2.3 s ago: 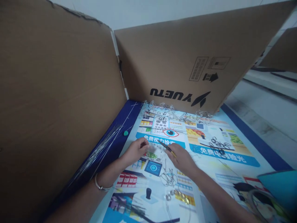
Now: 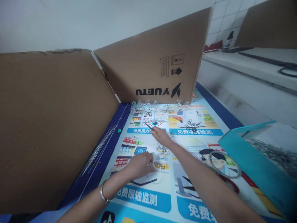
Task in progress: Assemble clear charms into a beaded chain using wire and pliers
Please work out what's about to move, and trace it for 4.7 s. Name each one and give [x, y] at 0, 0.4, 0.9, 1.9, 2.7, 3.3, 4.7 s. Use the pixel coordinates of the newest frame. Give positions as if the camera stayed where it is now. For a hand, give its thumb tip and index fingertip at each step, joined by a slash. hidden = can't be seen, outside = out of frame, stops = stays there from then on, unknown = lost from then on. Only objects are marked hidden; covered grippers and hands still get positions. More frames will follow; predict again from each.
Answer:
yellow-handled pliers: [153, 129] [152, 129] [152, 129] [151, 134] [151, 134] [148, 136] [144, 135]
wire loop strung with clear charms: [158, 167] [152, 162] [132, 135] [136, 144] [137, 145] [140, 142] [141, 147]
left hand: [153, 169]/[152, 163] [149, 157]/[148, 156] [127, 124]/[125, 127] [130, 140]/[129, 141] [132, 142]/[135, 139] [132, 139]/[132, 139] [131, 141]/[131, 139]
right hand: [151, 132]/[155, 135] [151, 131]/[154, 135] [151, 131]/[153, 135] [149, 136]/[150, 136] [149, 136]/[149, 135] [145, 137]/[147, 139] [141, 138]/[143, 141]

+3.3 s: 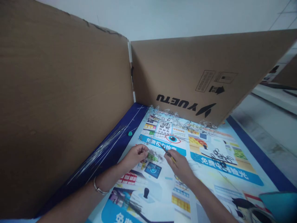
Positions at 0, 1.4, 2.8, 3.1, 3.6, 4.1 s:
yellow-handled pliers: [169, 155] [166, 153] [162, 158] stops
wire loop strung with clear charms: [154, 157] [156, 166] [154, 167] [153, 168] [154, 170] [154, 171]
left hand: [150, 153]/[148, 152] [148, 156]/[148, 152] [150, 160]/[149, 157] [149, 157]/[147, 155] [152, 163]/[151, 161] [152, 165]/[152, 159]
right hand: [166, 156]/[165, 158] [162, 157]/[164, 161] [157, 163]/[159, 164] stops

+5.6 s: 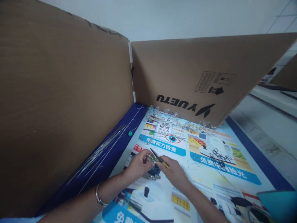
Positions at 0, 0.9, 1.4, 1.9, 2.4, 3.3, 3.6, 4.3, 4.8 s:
yellow-handled pliers: [160, 159] [163, 158] [164, 157] [166, 156] [165, 156] [164, 157] [164, 157] [164, 159] [164, 159]
wire loop strung with clear charms: [153, 171] [153, 167] [153, 165] [151, 163] [150, 163] [152, 165] [151, 165] [155, 170] [156, 171]
left hand: [155, 164]/[153, 158] [152, 157]/[150, 153] [149, 153]/[148, 151] [145, 150]/[144, 148] [145, 150]/[144, 148] [147, 153]/[147, 152] [148, 155]/[148, 152] [153, 163]/[155, 155] [152, 165]/[156, 154]
right hand: [158, 162]/[160, 167] [161, 160]/[159, 161] [164, 159]/[162, 156] [165, 158]/[164, 154] [164, 158]/[163, 154] [165, 159]/[163, 155] [165, 159]/[163, 155] [167, 160]/[163, 157] [168, 160]/[163, 157]

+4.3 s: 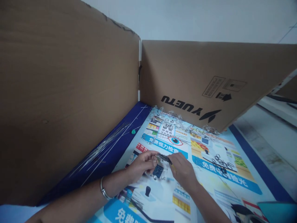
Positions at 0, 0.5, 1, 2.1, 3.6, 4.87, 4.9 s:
left hand: [158, 164]/[159, 156] [156, 165]/[160, 155] [156, 166]/[160, 157] [159, 163]/[156, 161] [156, 162]/[153, 161] [158, 163]/[156, 163] [158, 163]/[156, 163]

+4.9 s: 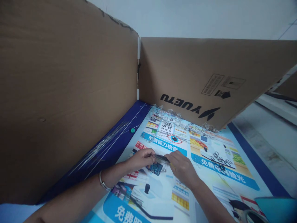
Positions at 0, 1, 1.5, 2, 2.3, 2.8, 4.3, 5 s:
wire loop strung with clear charms: [157, 167] [155, 167] [154, 163] [153, 167] [153, 167] [148, 165] [146, 165] [146, 163]
left hand: [157, 160]/[155, 160] [155, 155]/[156, 158] [153, 152]/[152, 155] [153, 152]/[154, 155] [153, 153]/[154, 156] [150, 148]/[151, 152] [152, 149]/[151, 153] [150, 146]/[150, 148]
right hand: [170, 160]/[165, 157] [167, 162]/[164, 158] [173, 161]/[168, 156] [171, 162]/[165, 158] [170, 160]/[166, 159] [169, 162]/[165, 159] [165, 164]/[163, 162] [166, 163]/[164, 161]

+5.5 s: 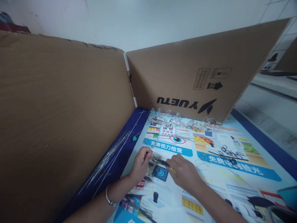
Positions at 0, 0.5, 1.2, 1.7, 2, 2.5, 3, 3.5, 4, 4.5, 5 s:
wire loop strung with clear charms: [148, 171] [149, 172] [151, 177] [152, 178] [152, 179] [154, 185] [155, 182] [155, 182] [155, 179] [158, 182] [155, 179]
left hand: [150, 153]/[152, 155] [151, 154]/[152, 157] [152, 157]/[154, 159] [153, 158]/[156, 159] [150, 162]/[151, 163] [147, 176]/[150, 176] [147, 174]/[150, 173] [148, 175]/[147, 173] [148, 172]/[148, 172] [150, 177]/[151, 178] [152, 171]/[147, 170]

